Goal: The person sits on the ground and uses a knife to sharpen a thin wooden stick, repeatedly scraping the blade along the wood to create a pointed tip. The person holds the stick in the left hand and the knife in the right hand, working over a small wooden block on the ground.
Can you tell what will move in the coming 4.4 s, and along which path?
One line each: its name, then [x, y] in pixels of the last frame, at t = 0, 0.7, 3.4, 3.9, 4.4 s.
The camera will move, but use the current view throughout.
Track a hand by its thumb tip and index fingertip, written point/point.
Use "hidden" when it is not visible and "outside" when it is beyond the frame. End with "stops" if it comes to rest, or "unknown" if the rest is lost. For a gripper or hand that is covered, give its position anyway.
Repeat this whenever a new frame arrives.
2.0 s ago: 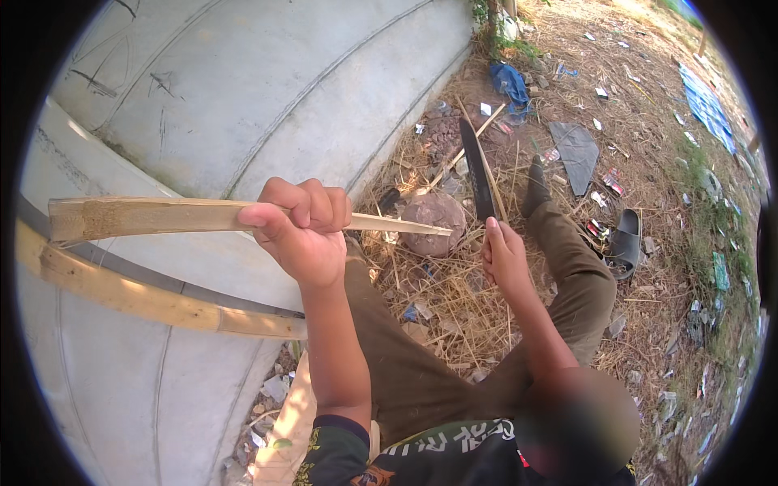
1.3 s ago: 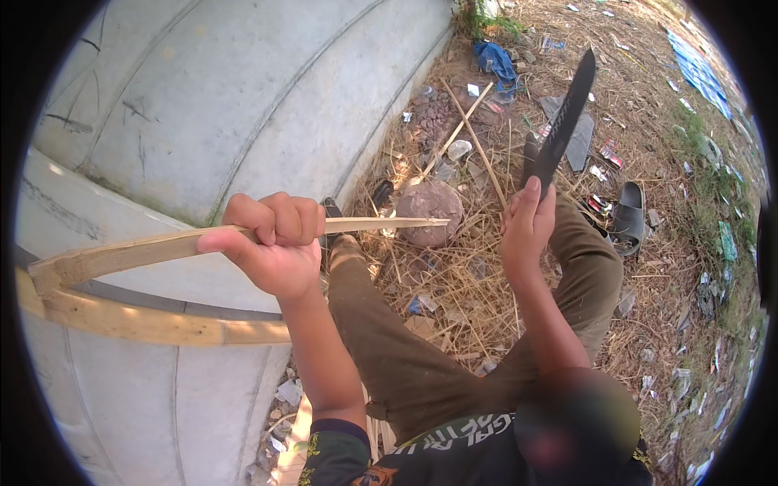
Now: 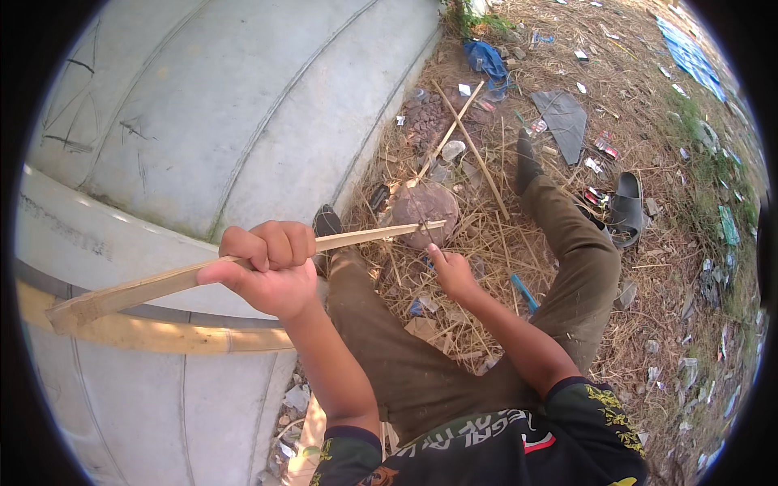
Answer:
long thin bamboo stick: [231, 265] [325, 246] [255, 225] [244, 247] [259, 262]
long black knife: [427, 233] [466, 246] [364, 199] [351, 210] [361, 207]
right hand: [432, 250]/[436, 272] [466, 251]/[472, 270] [367, 247]/[378, 241] [355, 258]/[372, 252] [367, 256]/[382, 249]

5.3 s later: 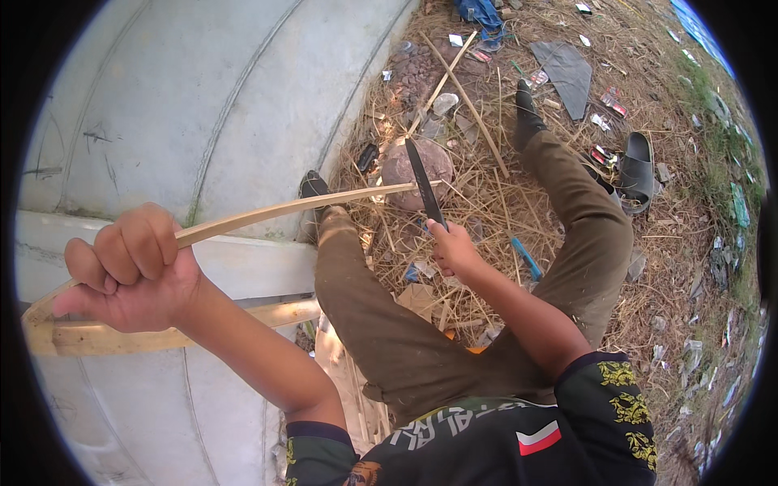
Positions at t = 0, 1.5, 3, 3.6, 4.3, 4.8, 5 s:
long thin bamboo stick: [243, 219] [253, 201] [261, 310] [270, 238] [261, 239] [266, 243] [260, 251]
long black knife: [425, 191] [438, 145] [406, 181] [431, 202] [373, 195] [347, 208] [424, 183]
left hand: [58, 318]/[107, 282] [45, 293]/[106, 256] [119, 422]/[165, 354] [81, 337]/[135, 307] [89, 362]/[133, 311] [91, 370]/[134, 320] [95, 382]/[139, 328]
right hand: [426, 220]/[435, 237] [458, 174]/[459, 201] [422, 203]/[430, 226] [430, 222]/[439, 238] [400, 225]/[412, 236] [396, 228]/[412, 236] [432, 205]/[443, 220]

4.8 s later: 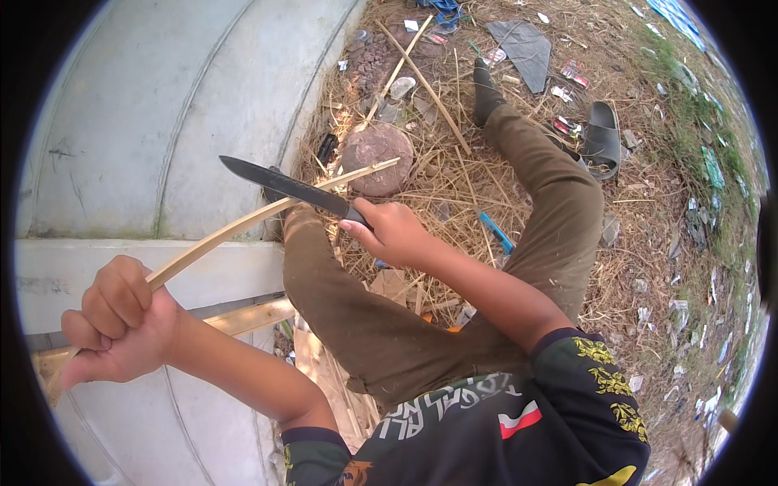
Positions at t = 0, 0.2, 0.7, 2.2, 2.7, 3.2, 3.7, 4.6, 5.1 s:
long thin bamboo stick: [225, 232] [217, 239] [234, 233] [217, 312] [217, 295] [202, 283] [167, 282] [157, 286] [174, 270]
long black knife: [310, 194] [387, 164] [394, 163] [386, 187] [321, 218] [400, 199] [401, 49] [357, 182] [362, 180]
left hand: [66, 386]/[100, 328] [69, 398]/[104, 335] [70, 409]/[104, 338] unknown
right hand: [360, 210]/[379, 218] [397, 185]/[409, 201] [394, 187]/[402, 207] [392, 200]/[406, 229] [361, 234]/[373, 235] [406, 224]/[419, 237] [396, 119]/[389, 144] [379, 200]/[391, 223] [374, 196]/[386, 214]

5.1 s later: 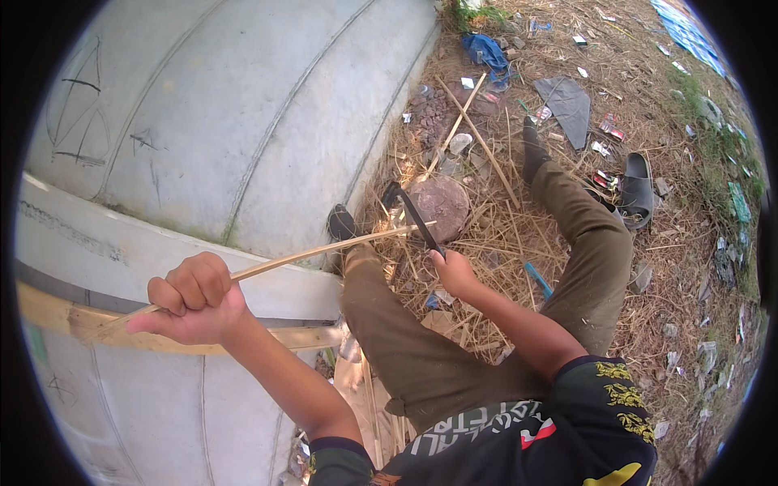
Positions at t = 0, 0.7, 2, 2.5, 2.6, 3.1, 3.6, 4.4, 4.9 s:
long thin bamboo stick: [267, 265] [258, 265] [277, 273] [279, 271] [270, 272] [274, 265] [272, 267] [276, 235] [271, 227]
long black knife: [422, 226] [393, 148] [411, 225] [435, 234] [425, 219] [440, 247] [410, 234] [400, 214] [384, 206]
left hand: [126, 328]/[178, 307] [127, 326]/[175, 303] [131, 356]/[177, 323] [130, 358]/[183, 326] [130, 352]/[182, 322] [123, 339]/[176, 311] [130, 337]/[177, 314] [114, 257]/[164, 255] [114, 230]/[165, 240]
right hand: [431, 241]/[440, 258] [416, 190]/[425, 214] [426, 240]/[435, 267] [441, 246]/[452, 260] [437, 243]/[442, 266] [447, 248]/[455, 258] [431, 259]/[441, 270] [410, 221]/[426, 243] [414, 223]/[424, 246]

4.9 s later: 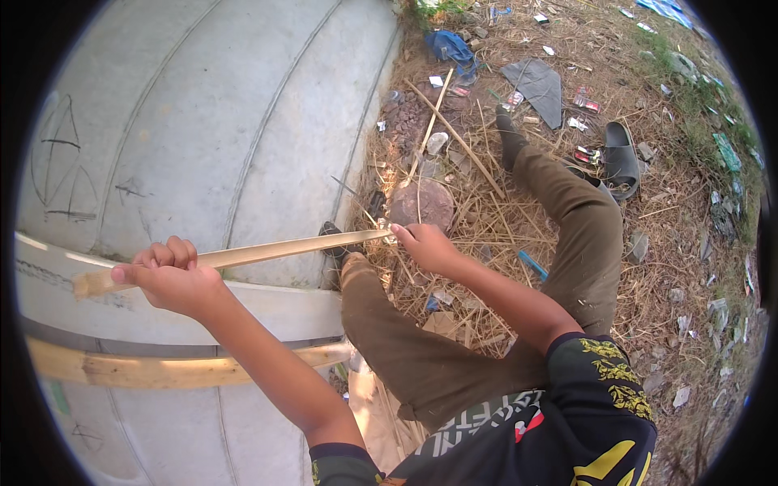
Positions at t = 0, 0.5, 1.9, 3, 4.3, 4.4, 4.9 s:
long thin bamboo stick: [253, 253] [256, 251] [261, 266] [259, 275] [254, 252] [253, 252] [250, 258]
long black knife: [368, 214] [393, 232] [386, 237] [379, 187] [401, 192] [426, 176] [410, 176]
left hand: [108, 277]/[157, 279] [103, 284]/[158, 282] [117, 323]/[165, 312] [121, 336]/[162, 319] [110, 301]/[157, 288] [110, 302]/[156, 289] [110, 311]/[157, 296]
right hand: [400, 227]/[414, 247] [404, 245]/[420, 262] [414, 252]/[425, 266] [407, 224]/[413, 233] [416, 219]/[423, 244] [419, 221]/[420, 247] [414, 212]/[410, 231]

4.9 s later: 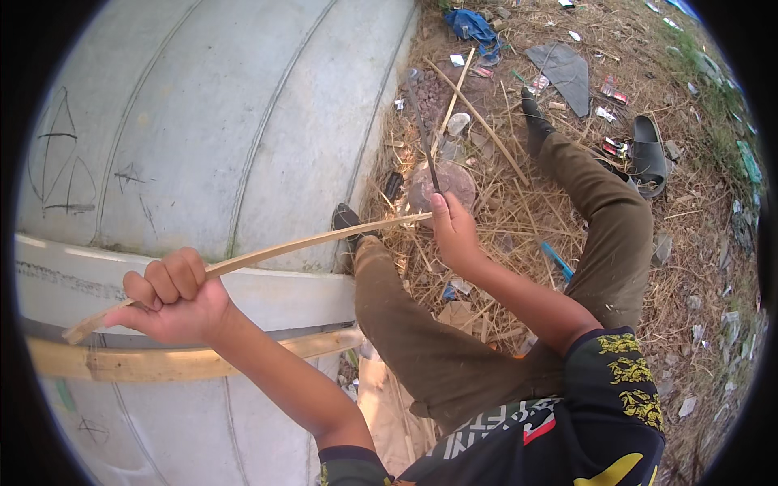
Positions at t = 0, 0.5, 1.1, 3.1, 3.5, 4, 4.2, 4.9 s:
long thin bamboo stick: [255, 256] [263, 227] [259, 226] [264, 239] [263, 239] [270, 227] [262, 240] [269, 255]
long black knife: [430, 162] [447, 158] [395, 201] [427, 134] [402, 150] [390, 210] [383, 188] [430, 221]
left hand: [105, 323]/[154, 302] [88, 294]/[145, 277] [89, 269]/[143, 263] [105, 285]/[152, 279] [101, 282]/[149, 274] [99, 283]/[150, 275] [101, 289]/[149, 282] [103, 317]/[153, 302]
right hand: [434, 201]/[430, 221] [433, 210]/[426, 232] [415, 225]/[424, 242] [423, 200]/[424, 218] [407, 222]/[414, 236] [409, 236]/[421, 252] [402, 224]/[414, 248] [431, 227]/[441, 253]

